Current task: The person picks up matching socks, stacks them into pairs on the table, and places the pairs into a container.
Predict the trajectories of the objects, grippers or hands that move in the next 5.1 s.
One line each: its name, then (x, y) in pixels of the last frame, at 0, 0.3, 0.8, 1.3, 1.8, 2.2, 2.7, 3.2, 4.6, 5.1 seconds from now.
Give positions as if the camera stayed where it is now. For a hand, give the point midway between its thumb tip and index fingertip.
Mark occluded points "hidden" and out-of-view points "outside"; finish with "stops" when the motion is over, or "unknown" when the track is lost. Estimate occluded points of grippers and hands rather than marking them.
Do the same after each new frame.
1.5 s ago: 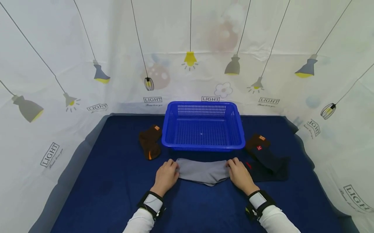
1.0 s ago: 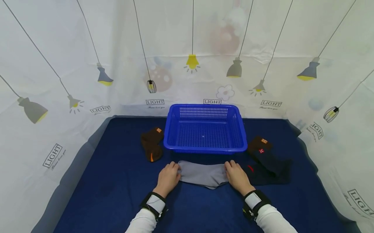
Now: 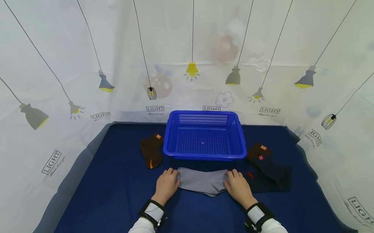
pair of gray socks: (202, 182) (202, 182) (202, 182) (202, 182) (202, 182) (203, 177) (205, 165) (205, 148) (205, 134) (205, 138)
left hand: (180, 174) (180, 175) (180, 175) (180, 176) (180, 176) (178, 172) (179, 160) (180, 143) (187, 126) (188, 129)
right hand: (224, 175) (222, 174) (223, 175) (223, 176) (223, 176) (225, 172) (229, 162) (228, 144) (221, 126) (221, 129)

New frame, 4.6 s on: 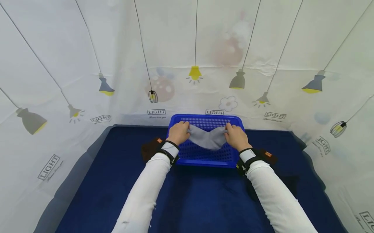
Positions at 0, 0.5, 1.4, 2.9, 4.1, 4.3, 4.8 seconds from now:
pair of gray socks: (207, 139) (207, 143) (205, 148) stops
left hand: (189, 131) (190, 133) (189, 134) (188, 141) (173, 183) (173, 190) (175, 194)
right hand: (224, 131) (224, 134) (223, 137) (217, 138) (220, 181) (223, 184) (258, 181)

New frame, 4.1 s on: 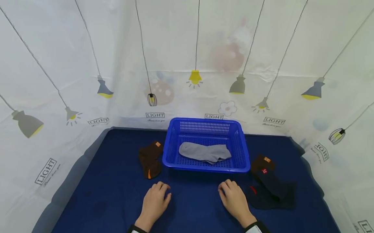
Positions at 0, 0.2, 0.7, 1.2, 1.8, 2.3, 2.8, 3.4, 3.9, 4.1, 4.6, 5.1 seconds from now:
navy sock with red markings: (274, 183) (274, 183) (274, 183) (274, 183) (274, 184) (272, 184) (261, 185) (233, 192) (205, 190) (199, 189) (198, 190) (196, 190)
left hand: (171, 188) (171, 195) (173, 199) (173, 199) (172, 198) (173, 197) (173, 197) (177, 199) stops
right hand: (219, 186) (222, 189) (257, 186) (267, 189) (272, 190) (270, 188) (260, 188) (233, 193) (210, 187) (203, 186) (203, 191) (198, 193)

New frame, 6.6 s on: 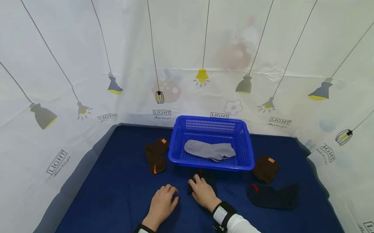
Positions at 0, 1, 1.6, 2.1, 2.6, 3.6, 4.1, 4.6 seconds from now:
navy sock with red markings: (206, 179) (199, 180) (213, 185) (221, 188) (226, 189) (224, 191) (210, 192) (207, 194)
left hand: (179, 192) (183, 190) (189, 189) (196, 185) (203, 182) (199, 181) (185, 185) (181, 188)
right hand: (191, 184) (198, 178) (223, 180) (241, 184) (247, 187) (244, 187) (232, 188) (229, 189)

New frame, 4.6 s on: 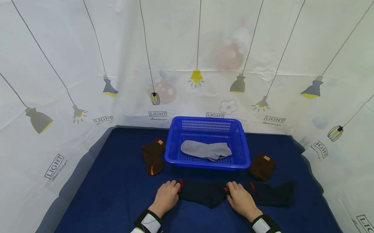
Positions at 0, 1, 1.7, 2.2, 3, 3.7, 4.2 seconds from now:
navy sock with red markings: (271, 195) (271, 195) (271, 195) (271, 195) (270, 192) (242, 188) (219, 189)
right hand: (226, 188) (218, 187) (231, 184) (251, 188) (253, 188) (230, 182) (209, 182)

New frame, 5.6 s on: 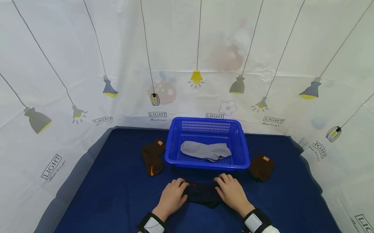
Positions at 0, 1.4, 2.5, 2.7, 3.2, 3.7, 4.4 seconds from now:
left hand: (188, 186) (194, 188) (182, 186) (181, 187) (181, 189) (181, 189) (180, 184)
right hand: (214, 181) (232, 179) (229, 179) stops

